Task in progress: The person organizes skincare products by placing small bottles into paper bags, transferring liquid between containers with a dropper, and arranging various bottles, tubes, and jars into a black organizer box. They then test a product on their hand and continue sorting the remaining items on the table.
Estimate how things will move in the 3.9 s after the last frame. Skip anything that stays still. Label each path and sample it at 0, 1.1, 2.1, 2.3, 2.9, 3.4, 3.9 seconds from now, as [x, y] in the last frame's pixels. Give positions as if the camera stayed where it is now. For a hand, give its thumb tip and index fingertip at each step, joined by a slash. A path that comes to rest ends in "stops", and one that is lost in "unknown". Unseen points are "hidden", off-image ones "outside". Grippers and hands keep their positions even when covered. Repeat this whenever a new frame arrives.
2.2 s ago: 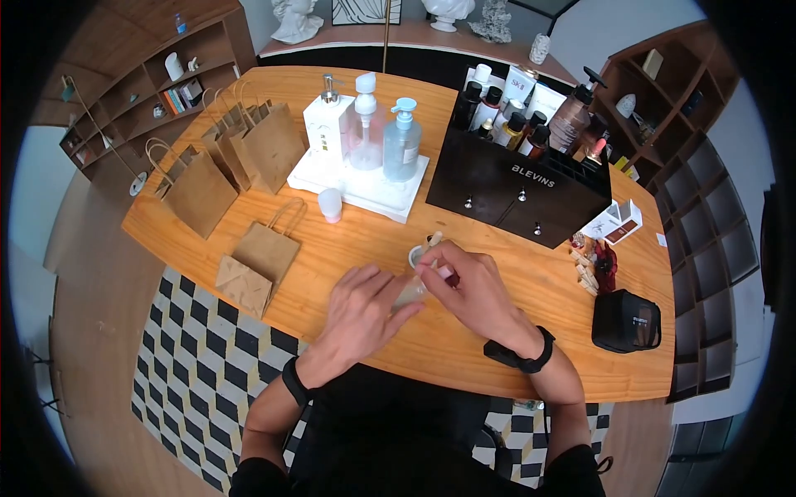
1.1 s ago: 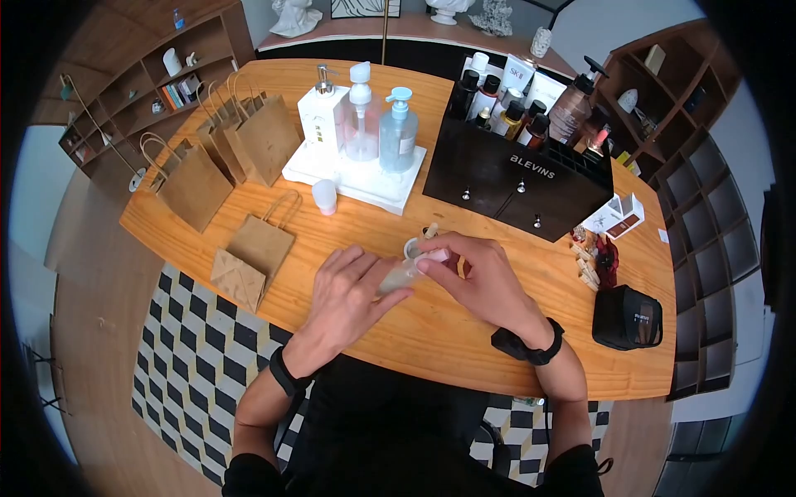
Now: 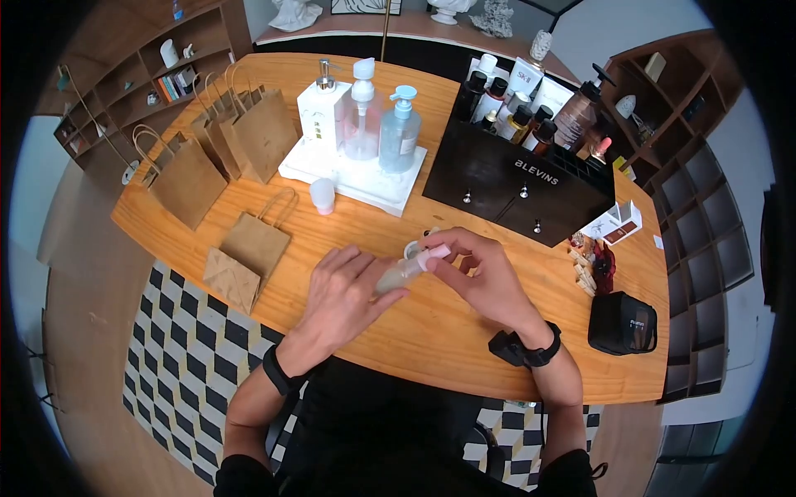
small frosted bottle: [392, 276] [375, 270] [376, 273] [377, 273] [381, 276] [392, 279] [402, 282]
pink spray cap with tube: [433, 255] [458, 242] [446, 257] [448, 255] [462, 251] [438, 263] [439, 267]
left hand: [400, 293]/[391, 264] [381, 284]/[374, 257] unknown
right hand: [429, 263]/[425, 242] [458, 252]/[456, 232] [452, 265]/[448, 250] [454, 264]/[448, 249] [460, 263]/[458, 241] [441, 278]/[433, 251] [438, 282]/[436, 229]

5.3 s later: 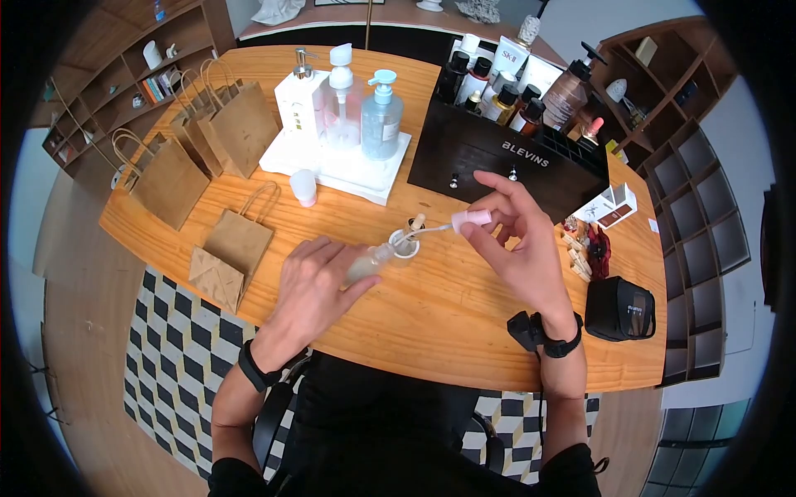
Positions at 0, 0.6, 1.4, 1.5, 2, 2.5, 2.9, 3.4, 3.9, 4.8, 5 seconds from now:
small frosted bottle: [364, 263] [360, 264] [362, 266] [361, 265] [374, 272] [385, 277] [385, 277] [378, 272] [360, 266] stops
pink spray cap with tube: [470, 220] [452, 234] [439, 245] [443, 243] [434, 248] [423, 260] [420, 264] [441, 243] [474, 221] [441, 245] [441, 245]
left hand: [371, 281]/[362, 250] [368, 282]/[357, 251] [369, 283]/[358, 253] [369, 282]/[359, 253] [380, 287]/[372, 256] [386, 296]/[383, 260] [387, 295]/[381, 261] [382, 290]/[376, 257] [366, 283]/[357, 256] stops
right hand: [463, 231]/[474, 175] [454, 246]/[450, 201] [447, 257]/[433, 220] [451, 257]/[438, 217] [438, 264]/[428, 221] [424, 274]/[413, 232] [424, 276]/[411, 236] [440, 256]/[435, 216] [470, 233]/[471, 193] [447, 255]/[436, 228] [448, 257]/[435, 229]

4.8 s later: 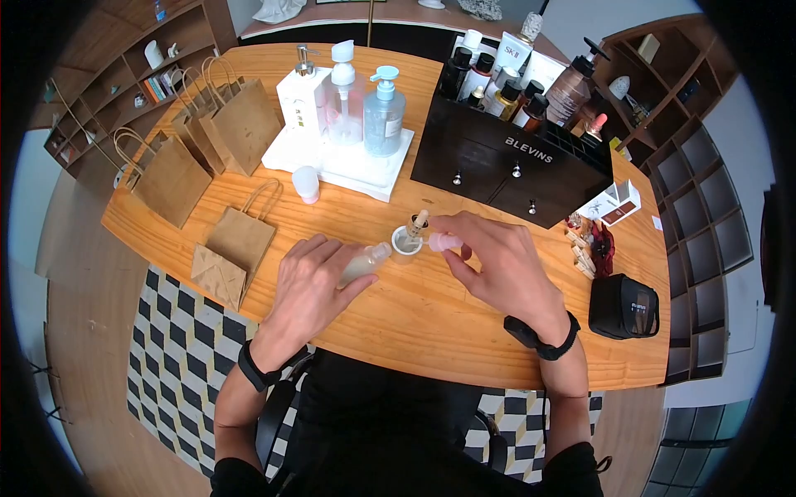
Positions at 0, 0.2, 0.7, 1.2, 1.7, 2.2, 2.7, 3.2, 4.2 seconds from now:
small frosted bottle: [361, 263] [361, 263] [362, 267] [370, 270] [372, 271] [389, 283] [382, 285] [384, 286] [376, 291]
pink spray cap with tube: [444, 241] [444, 241] [468, 233] [462, 238] [443, 255] [424, 271] [417, 280] [419, 276] [402, 288]
left hand: [369, 280]/[357, 251] [369, 280]/[357, 251] [368, 282]/[358, 253] [379, 288]/[369, 257] [381, 288]/[369, 258] [391, 299]/[386, 267] [385, 299]/[379, 268] [388, 300]/[382, 269] [381, 302]/[375, 275]
right hand: [450, 251]/[439, 224] [451, 253]/[438, 225] [469, 247]/[460, 227] [465, 251]/[456, 233] [451, 267]/[437, 247] [424, 286]/[417, 251] [423, 288]/[412, 249] [419, 289]/[409, 248] [410, 304]/[396, 265]

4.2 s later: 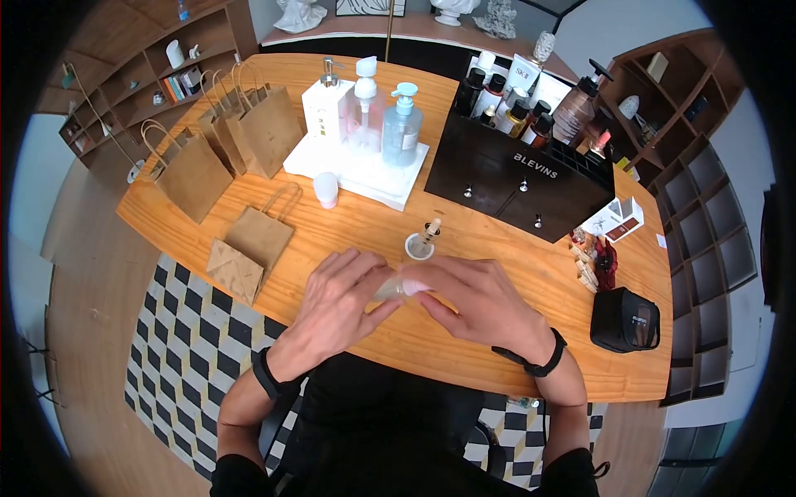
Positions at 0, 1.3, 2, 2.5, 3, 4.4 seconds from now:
small frosted bottle: [389, 290] [382, 309] [393, 303] [463, 231] [459, 275] hidden
pink spray cap with tube: [414, 287] [404, 303] [418, 293] [529, 233] [525, 256] [451, 315]
brown paper bag: [251, 252] [250, 251] [247, 281] [265, 273] [335, 303] [380, 315]
left hand: [393, 301]/[389, 275] [260, 288]/[209, 232] [222, 323]/[213, 273] [253, 330]/[229, 277] [303, 344]/[297, 288] [359, 328]/[363, 276]
right hand: [421, 303]/[410, 265] [413, 311]/[397, 291] [426, 301]/[411, 280] [505, 244]/[522, 204] [516, 264]/[522, 227] [448, 328]/[437, 308]

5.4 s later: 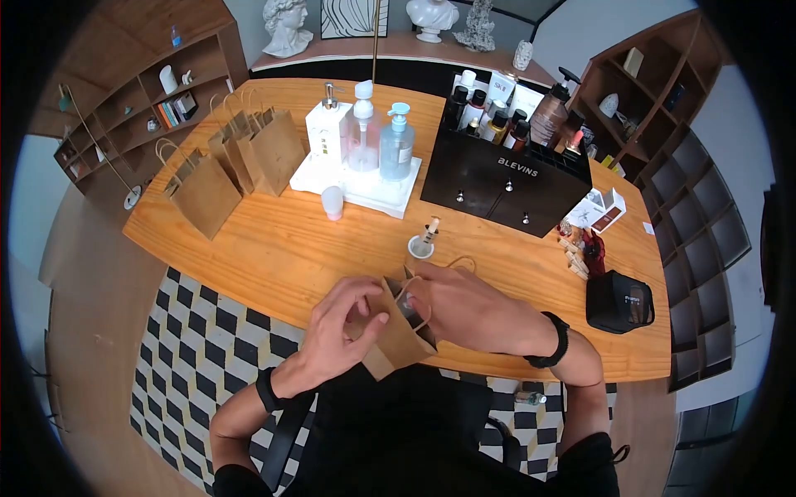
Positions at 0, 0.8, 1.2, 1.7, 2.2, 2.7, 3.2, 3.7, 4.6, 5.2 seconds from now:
brown paper bag: [394, 329] [387, 292] [393, 294] [372, 289] [386, 302] [385, 301] [241, 236] [233, 204] stops
left hand: [379, 316]/[377, 292] [353, 302]/[366, 237] [361, 308]/[381, 257] [354, 298]/[352, 258] [346, 322]/[337, 269] [357, 311]/[349, 280] [226, 254]/[221, 267] [210, 214]/[205, 223] [397, 271]/[407, 227] [335, 207]/[321, 191]
right hand: [427, 311]/[423, 300] [425, 318]/[420, 297] [415, 318]/[408, 304] [406, 308]/[406, 299] [460, 305]/[457, 280] [425, 297]/[419, 279] [428, 290]/[419, 273] [435, 301]/[429, 286] [469, 305]/[470, 288] [475, 298]/[479, 285]

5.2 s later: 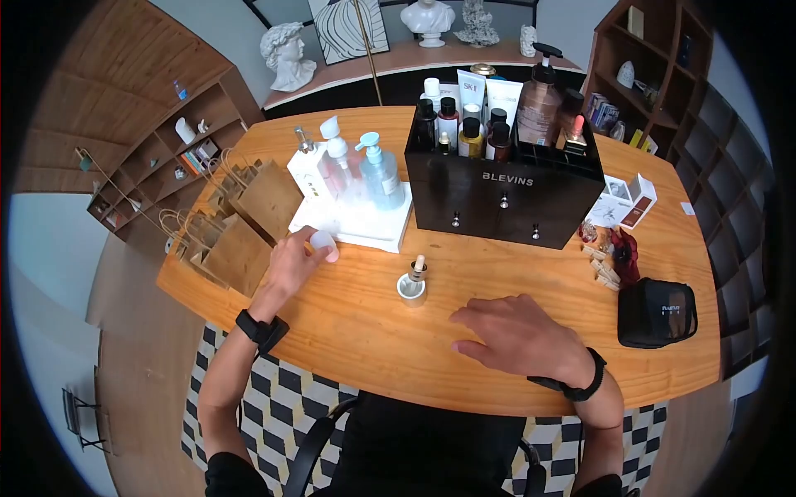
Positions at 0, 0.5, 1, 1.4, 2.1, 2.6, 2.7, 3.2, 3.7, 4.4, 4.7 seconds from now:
white squeeze bottle with pink cap: [325, 245] [323, 202] [330, 207] stops
small white-rimmed jar with dropper: [412, 288] [412, 288] [412, 288] [410, 288] [378, 240] [376, 221] stops
left hand: [327, 251]/[314, 236] [327, 207]/[313, 197] [357, 255]/[345, 222] [416, 305]/[400, 241] [380, 258]/[366, 201] [379, 230]/[363, 184] [380, 232]/[365, 187] [361, 281]/[359, 260] [420, 335]/[460, 306] [511, 328]/[516, 320] [478, 332]/[497, 315]
right hand: [460, 343]/[469, 326] [457, 348]/[460, 325] [458, 347]/[468, 331] [458, 349]/[469, 334] [456, 349]/[468, 334] [457, 350]/[468, 335] [457, 351]/[467, 336] [460, 348]/[471, 332] [476, 331]/[473, 296] [507, 319]/[480, 301] [495, 317]/[462, 296]

